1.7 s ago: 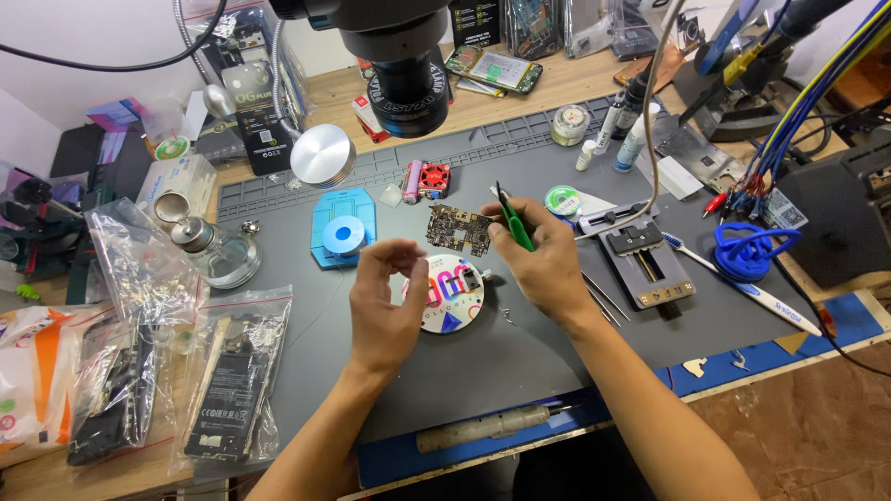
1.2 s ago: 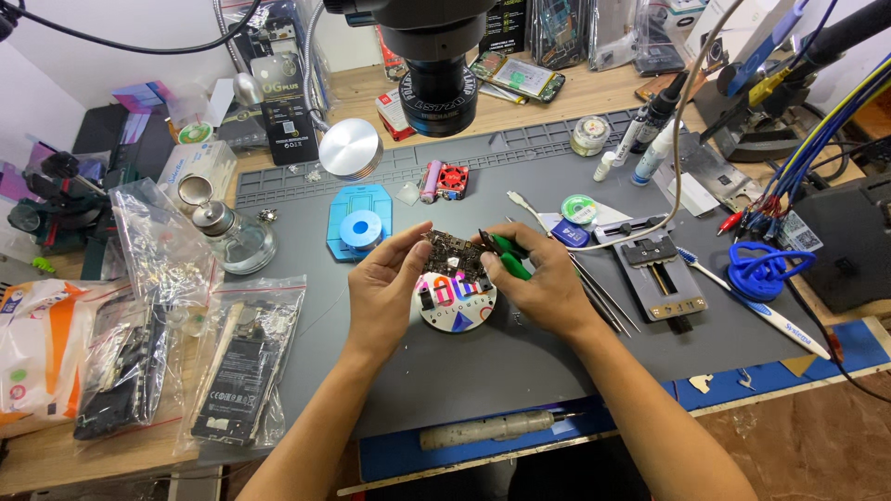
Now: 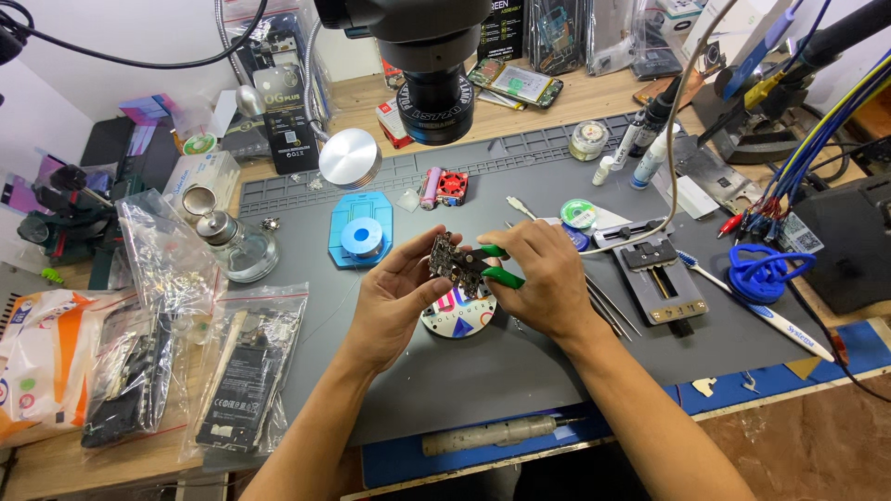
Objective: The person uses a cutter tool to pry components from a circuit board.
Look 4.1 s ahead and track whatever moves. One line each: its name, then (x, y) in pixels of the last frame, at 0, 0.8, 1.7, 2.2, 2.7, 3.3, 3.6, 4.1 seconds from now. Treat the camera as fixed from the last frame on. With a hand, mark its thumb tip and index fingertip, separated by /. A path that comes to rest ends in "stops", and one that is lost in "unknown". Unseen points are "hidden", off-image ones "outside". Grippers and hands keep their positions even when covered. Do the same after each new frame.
small dark circuit board: (457, 264) (456, 264) (448, 263) (445, 284) (449, 276) (456, 276) (451, 282) (450, 289)
green-handled cutters: (491, 264) (491, 263) (491, 266) (492, 284) (494, 267) (494, 271) (491, 278) (499, 286)
left hand: (449, 286)/(437, 229) (448, 284)/(438, 228) (448, 284)/(436, 227) (446, 290)/(448, 243) (439, 284)/(440, 234) (447, 289)/(445, 237) (447, 292)/(448, 242) (446, 294)/(456, 251)
right hand: (492, 259)/(478, 240) (494, 260)/(482, 238) (482, 261)/(483, 248) (491, 295)/(473, 283) (496, 272)/(478, 237) (489, 262)/(481, 252) (482, 279)/(480, 269) (490, 297)/(495, 301)

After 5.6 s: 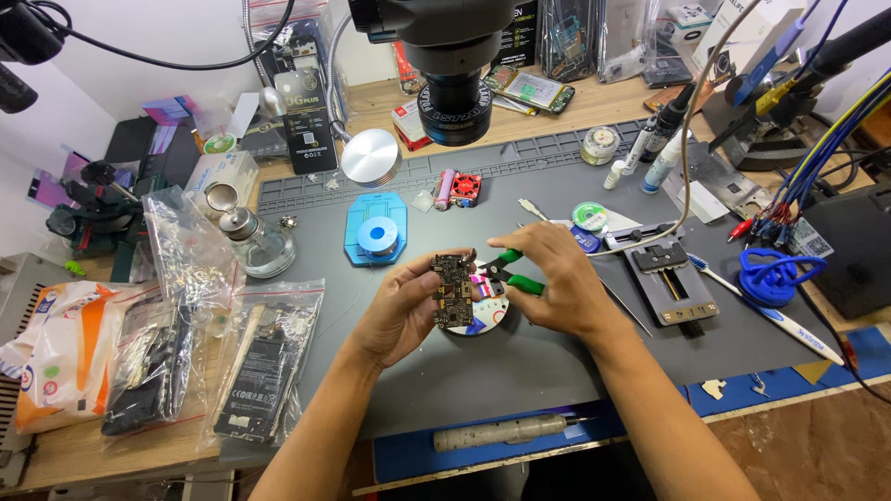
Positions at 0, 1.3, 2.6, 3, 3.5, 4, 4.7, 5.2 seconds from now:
small dark circuit board: (452, 289) (459, 294) (468, 275) (467, 279) (459, 272) (468, 276) stops
left hand: (439, 277)/(468, 252) (447, 277)/(475, 261) (466, 295)/(463, 236) (466, 295)/(470, 242) (445, 266)/(463, 228) (461, 281)/(461, 235) (471, 296)/(463, 241) (471, 294)/(463, 240)
right hand: (506, 281)/(491, 244) (498, 290)/(486, 269) (511, 267)/(502, 227) (507, 270)/(495, 229) (505, 266)/(500, 232) (501, 262)/(496, 242) (499, 261)/(500, 253) (501, 261)/(503, 257)

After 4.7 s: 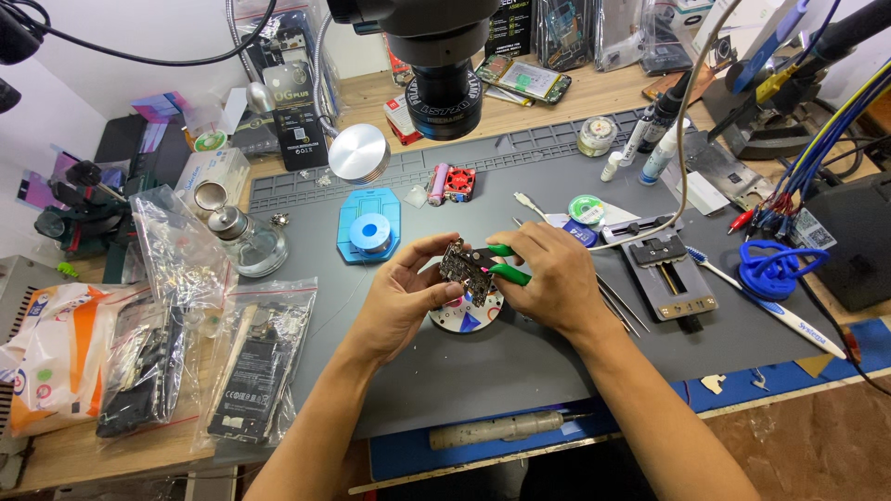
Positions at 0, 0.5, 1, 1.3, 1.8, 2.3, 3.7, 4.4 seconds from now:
small dark circuit board: (466, 271) (467, 273) (463, 275) (456, 282) (453, 289) (442, 296) (439, 274) (457, 288)
green-handled cutters: (503, 263) (503, 263) (502, 268) (505, 271) (509, 277) (511, 286) (530, 245) (523, 255)
left hand: (463, 293)/(455, 237) (463, 292)/(455, 236) (461, 288)/(457, 237) (465, 285)/(467, 239) (455, 282)/(466, 248) (440, 288)/(465, 267) (427, 259)/(455, 243) (453, 278)/(474, 253)
right hand: (492, 257)/(493, 249) (494, 257)/(496, 253) (487, 266)/(492, 258) (496, 280)/(488, 266) (501, 290)/(501, 288) (509, 304)/(505, 306) (510, 254)/(503, 223) (488, 262)/(486, 252)

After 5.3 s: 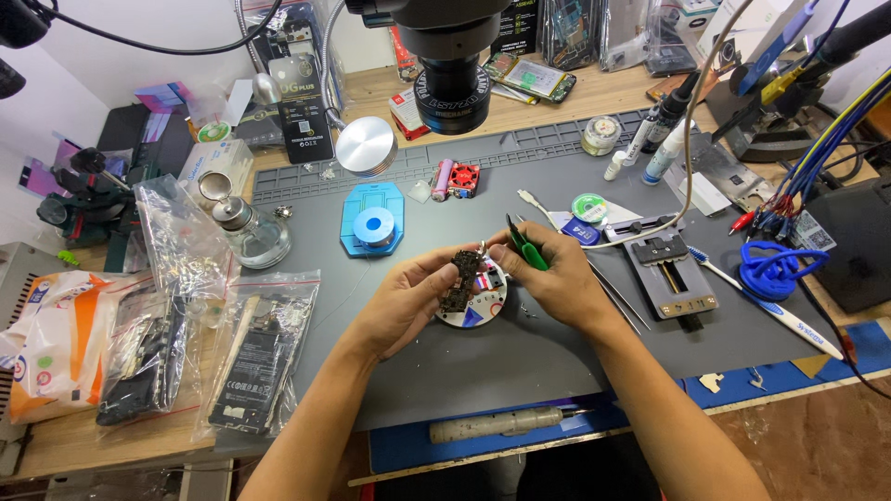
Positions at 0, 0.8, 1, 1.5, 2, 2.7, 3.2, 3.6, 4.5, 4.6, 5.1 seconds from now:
green-handled cutters: (525, 248) (521, 245) (522, 258) (524, 257) (521, 246) (513, 258) (512, 259) (511, 262) (509, 258) (509, 263) (510, 256)
right hand: (493, 251)/(492, 247) (489, 259)/(491, 265) (485, 266)/(484, 262) (487, 260)/(488, 257) (494, 251)/(491, 257) (485, 259)/(488, 256) (483, 262)/(485, 254) (480, 266)/(484, 260) (486, 258)/(487, 256) (482, 268)/(483, 261) (486, 257)/(489, 255)

